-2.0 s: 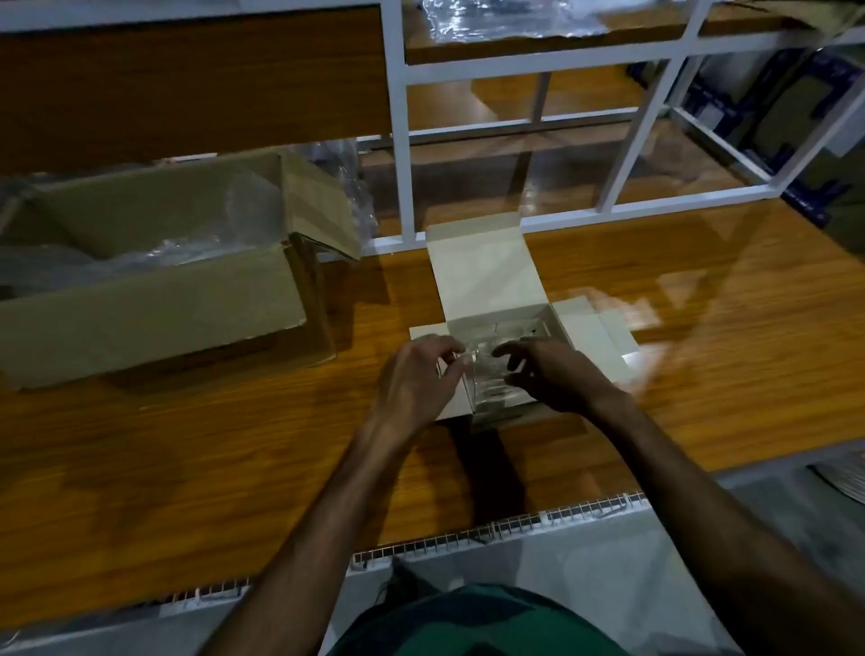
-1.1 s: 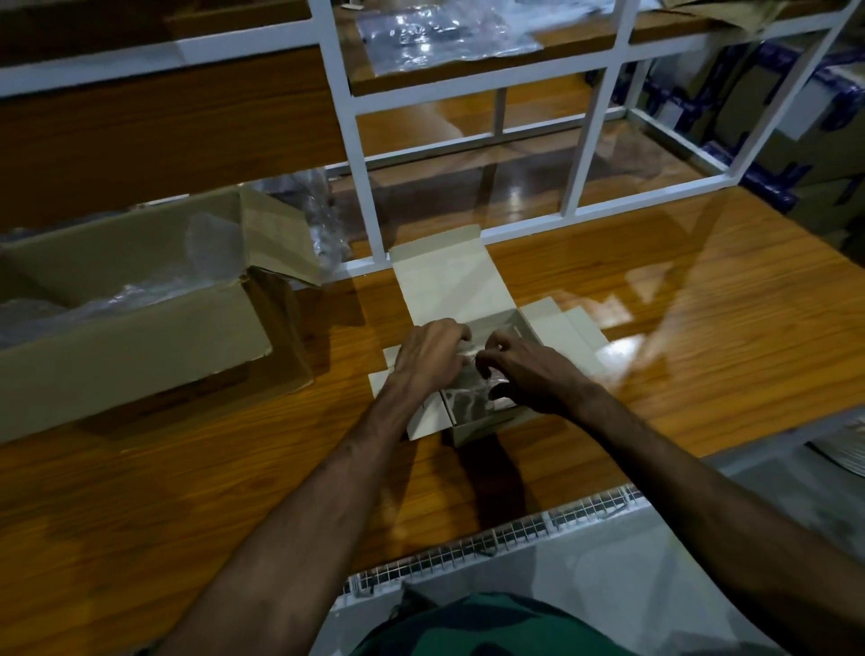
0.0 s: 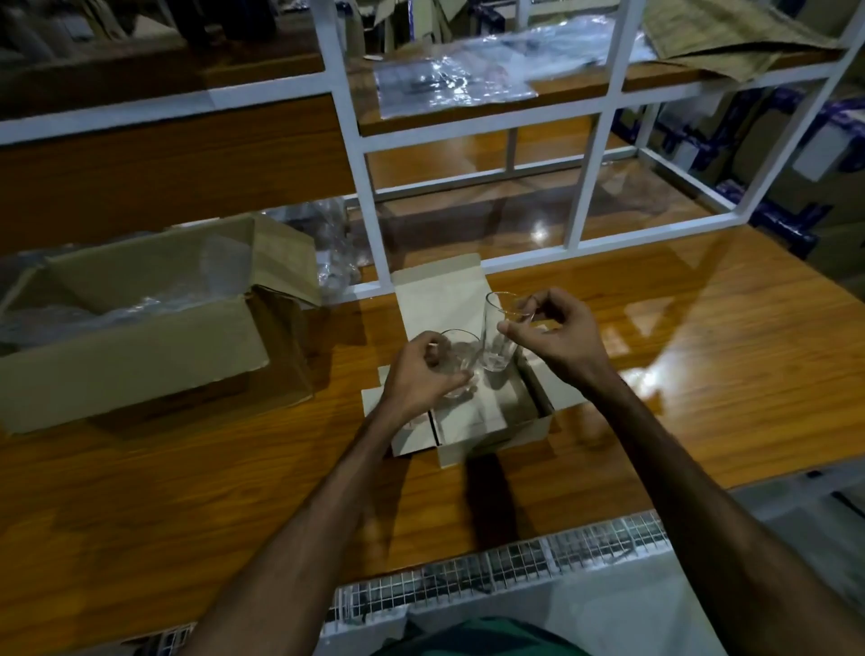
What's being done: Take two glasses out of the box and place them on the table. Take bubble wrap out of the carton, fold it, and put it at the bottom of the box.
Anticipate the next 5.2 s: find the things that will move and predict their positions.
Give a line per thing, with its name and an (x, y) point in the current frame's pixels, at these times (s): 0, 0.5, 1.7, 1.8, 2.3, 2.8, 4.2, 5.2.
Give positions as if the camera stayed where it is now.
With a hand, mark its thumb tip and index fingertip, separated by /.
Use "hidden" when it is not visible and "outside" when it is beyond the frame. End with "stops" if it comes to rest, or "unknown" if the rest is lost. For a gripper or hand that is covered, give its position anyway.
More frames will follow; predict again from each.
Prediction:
clear drinking glass: (457, 363) (323, 386) (255, 465) stops
clear drinking glass: (503, 331) (383, 362) (315, 448) (318, 447) (310, 447) stops
bubble wrap sheet: (182, 287) (182, 287) (182, 287) (182, 287) (182, 287) (182, 287) (178, 221) (176, 273)
left hand: (471, 375)/(454, 347) (335, 390)/(314, 370) (268, 478)/(252, 445) (268, 477)/(253, 444) (261, 470)/(229, 423) (189, 391)/(182, 375) (120, 225)/(120, 225) (100, 232)/(90, 244)
right hand: (503, 328)/(525, 320) (383, 354)/(407, 346) (292, 459)/(311, 444) (296, 457)/(312, 436) (284, 440)/(311, 393) (242, 343)/(254, 317) (146, 143)/(148, 139) (210, 247)/(206, 192)

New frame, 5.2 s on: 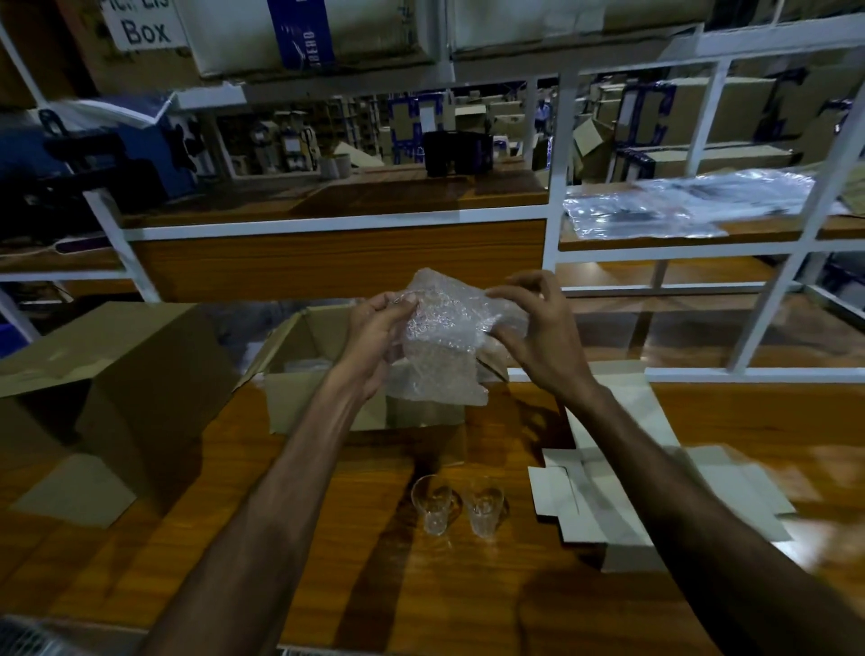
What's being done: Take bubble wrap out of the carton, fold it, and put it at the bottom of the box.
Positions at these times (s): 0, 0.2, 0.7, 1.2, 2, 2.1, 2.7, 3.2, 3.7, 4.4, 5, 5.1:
bubble wrap sheet: (446, 338) (455, 343) (480, 348) (486, 356) (490, 359) (496, 362) (514, 381) (531, 373) (581, 388) (648, 502) (645, 511) (643, 512)
left hand: (419, 303)/(416, 311) (419, 289)/(427, 298) (451, 294)/(448, 286) (469, 307)/(438, 276) (470, 343)/(426, 284) (477, 356)/(454, 287) (491, 371)/(486, 340) (496, 339)/(498, 338) (547, 400)/(509, 349) (610, 495)/(619, 475) (622, 540)/(615, 522) (624, 536)/(608, 510)
right hand: (485, 325)/(491, 286) (514, 295)/(505, 286) (546, 280)/(550, 261) (524, 305)/(535, 289) (527, 324)/(532, 318) (535, 321)/(553, 307) (534, 366)/(535, 338) (565, 338)/(561, 331) (609, 381)/(638, 339) (678, 497)/(666, 474) (683, 519)/(666, 503) (672, 524)/(642, 496)

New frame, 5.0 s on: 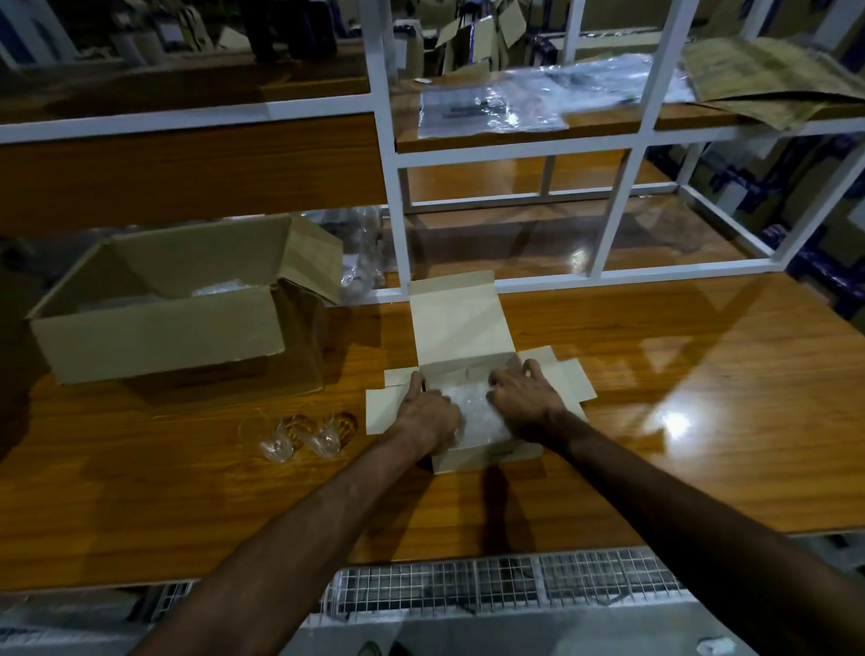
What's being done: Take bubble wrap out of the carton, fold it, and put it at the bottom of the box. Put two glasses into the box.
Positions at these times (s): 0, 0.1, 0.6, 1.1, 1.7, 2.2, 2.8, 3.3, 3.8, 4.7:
clear drinking glass: (270, 438) (270, 438) (270, 438) (270, 438) (270, 438) (270, 438) (270, 438) (272, 433) (282, 424) (461, 383)
clear drinking glass: (322, 436) (322, 436) (322, 436) (322, 436) (322, 436) (322, 436) (322, 436) (321, 436) (348, 411) (510, 400)
bubble wrap sheet: (476, 414) (474, 415) (472, 419) (475, 414) (477, 416) (474, 415) (457, 423) stops
left hand: (452, 442)/(450, 427) (454, 438)/(446, 417) (449, 432)/(444, 408) (442, 433)/(441, 405) (437, 431)/(442, 409) (447, 400)/(449, 390) (282, 430)/(278, 399) (277, 446)/(268, 394) (273, 414)/(266, 381) (468, 402)/(457, 367)
right hand: (507, 416)/(497, 404) (498, 422)/(478, 400) (489, 421)/(477, 394) (495, 428)/(501, 407) (508, 418)/(506, 403) (494, 398)/(490, 385) (333, 429)/(336, 396) (304, 448)/(305, 401) (338, 418)/(354, 382) (521, 398)/(525, 376)

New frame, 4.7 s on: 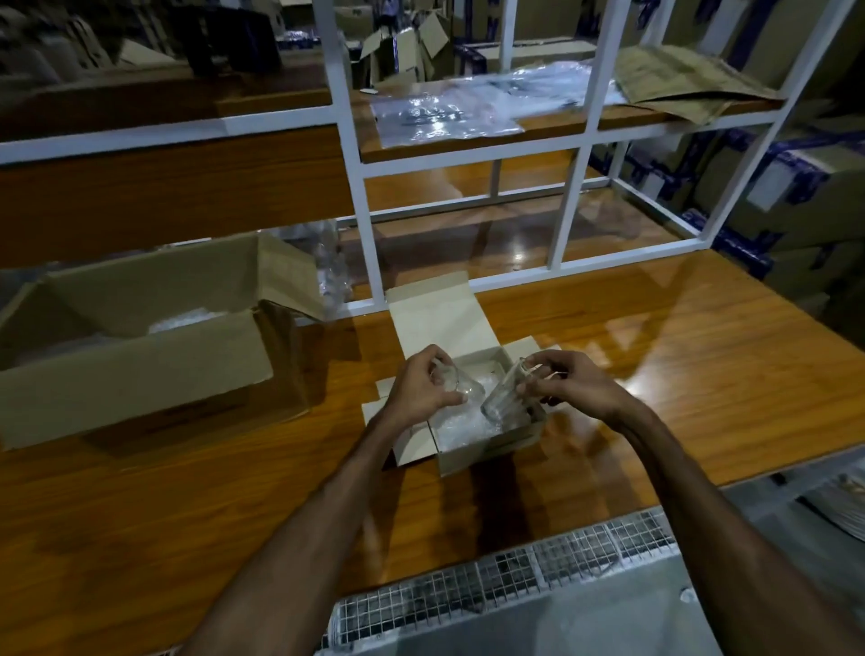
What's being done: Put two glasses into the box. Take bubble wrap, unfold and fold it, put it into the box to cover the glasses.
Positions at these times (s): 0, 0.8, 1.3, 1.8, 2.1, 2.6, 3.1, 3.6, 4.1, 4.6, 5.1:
clear drinking glass: (510, 392) (494, 399) (478, 412) (480, 415) (480, 415) (479, 417) stops
long bubble wrap sheet: (184, 321) (184, 321) (184, 321) (184, 321) (184, 321) (184, 321) (184, 321) (184, 321) (184, 321) (192, 323) (154, 284)
left hand: (470, 400)/(454, 367) (469, 418)/(452, 383) (450, 417)/(449, 377) (453, 410)/(451, 375) (454, 403)/(450, 375) (452, 408)/(450, 373) (437, 395)/(433, 368) (290, 357)/(288, 340) (175, 321)/(177, 291) (177, 300)/(180, 297) (130, 228)/(126, 224)
right hand: (524, 389)/(522, 367) (513, 405)/(505, 373) (497, 425)/(482, 388) (501, 424)/(494, 394) (497, 425)/(492, 396) (499, 420)/(488, 390) (487, 358)/(483, 353) (321, 311)/(316, 316) (199, 277)/(203, 278) (196, 273)/(198, 274) (148, 281)/(170, 262)

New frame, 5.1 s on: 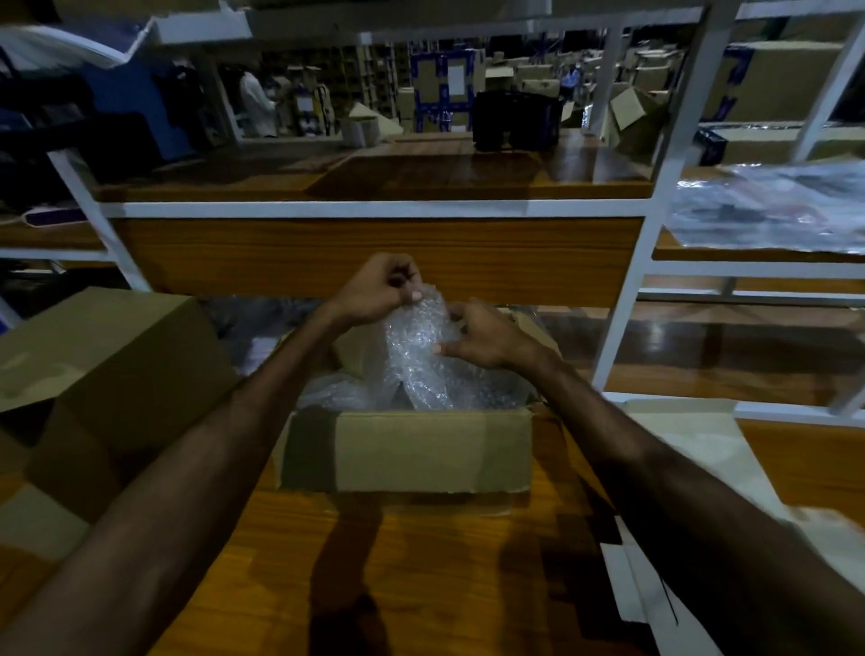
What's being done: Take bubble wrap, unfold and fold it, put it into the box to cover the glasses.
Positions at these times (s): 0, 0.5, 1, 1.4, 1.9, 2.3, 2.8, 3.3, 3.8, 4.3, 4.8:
long bubble wrap sheet: (422, 352) (417, 359) (452, 337) (477, 324) (610, 461) (660, 614) outside outside outside outside outside
left hand: (418, 294)/(416, 291) (406, 297)/(417, 280) (445, 303)/(433, 262) (439, 275)/(440, 264) (548, 348)/(544, 345) (546, 477)/(540, 476) outside/(563, 567) outside outside (359, 603)/(363, 583) outside
right hand: (424, 351)/(435, 330) (441, 329)/(452, 326) (452, 269)/(467, 274) (508, 243)/(512, 271) (633, 375)/(615, 400) (715, 553)/(698, 486) outside outside outside outside outside

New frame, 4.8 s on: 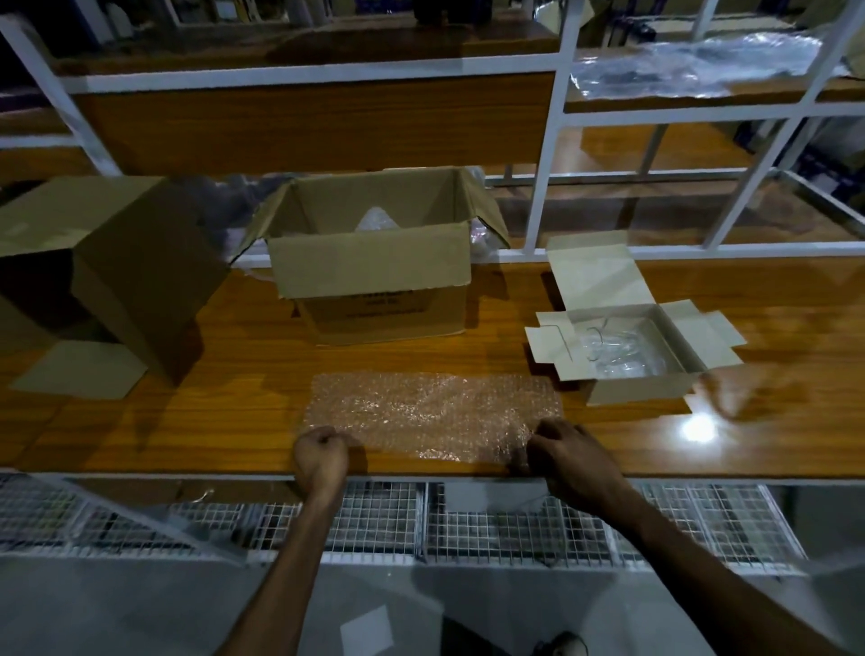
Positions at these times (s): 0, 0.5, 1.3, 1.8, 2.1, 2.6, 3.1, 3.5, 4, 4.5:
long bubble wrap sheet: (432, 415) (430, 420) (431, 417) (435, 423) (449, 427) (465, 426) (489, 426) (488, 426) (511, 424) (515, 425)
left hand: (340, 444)/(347, 434) (428, 419)/(423, 388) (338, 435)/(330, 425) (338, 404)/(325, 435) (384, 382)/(382, 393) (528, 421)/(525, 428) (458, 428)/(424, 397) (447, 420)/(438, 410) (529, 414)/(535, 404) (502, 435)/(486, 420)
right hand: (539, 471)/(532, 459) (440, 432)/(449, 395) (530, 413)/(546, 391) (541, 431)/(551, 435) (539, 430)/(549, 436) (557, 423)/(562, 434) (539, 421)/(550, 425) (536, 425)/(549, 432) (541, 415)/(554, 429) (542, 422)/(555, 421)

